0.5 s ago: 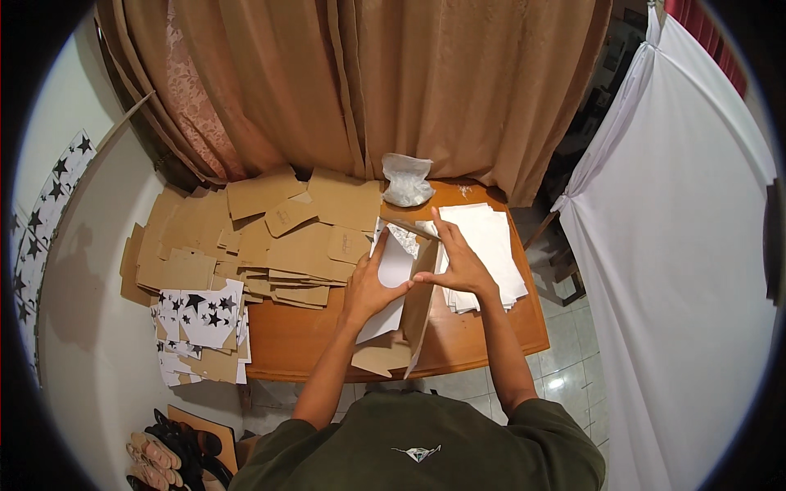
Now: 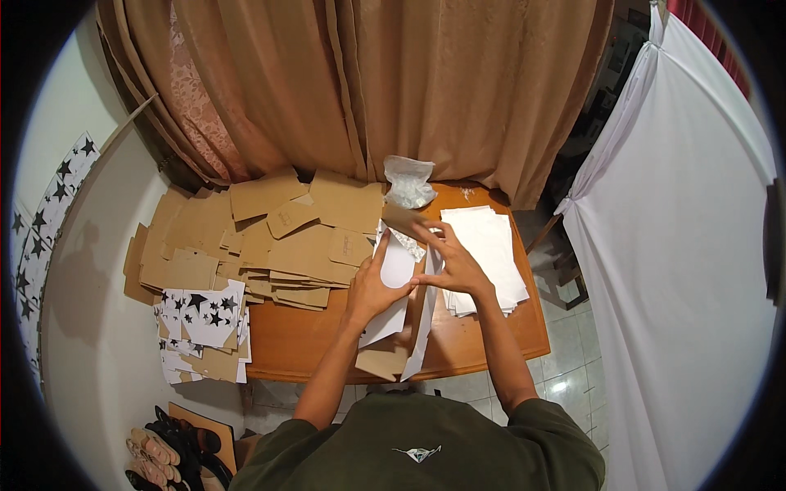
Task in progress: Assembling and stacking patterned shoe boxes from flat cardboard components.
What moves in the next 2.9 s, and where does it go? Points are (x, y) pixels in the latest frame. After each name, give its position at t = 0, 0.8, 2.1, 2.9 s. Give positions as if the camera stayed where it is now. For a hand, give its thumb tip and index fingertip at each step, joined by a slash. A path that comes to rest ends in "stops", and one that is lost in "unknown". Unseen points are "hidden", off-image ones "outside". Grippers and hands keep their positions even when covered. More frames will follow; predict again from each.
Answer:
partly folded white and brown shoe box: (400, 292) (402, 287) (415, 269) (413, 274)
left hand: (416, 285)/(386, 231) (411, 279)/(385, 225) (405, 340)/(405, 260) (414, 289)/(398, 248)
right hand: (411, 287)/(414, 230) (418, 260)/(429, 234) (437, 226)/(451, 209) (431, 233)/(445, 214)

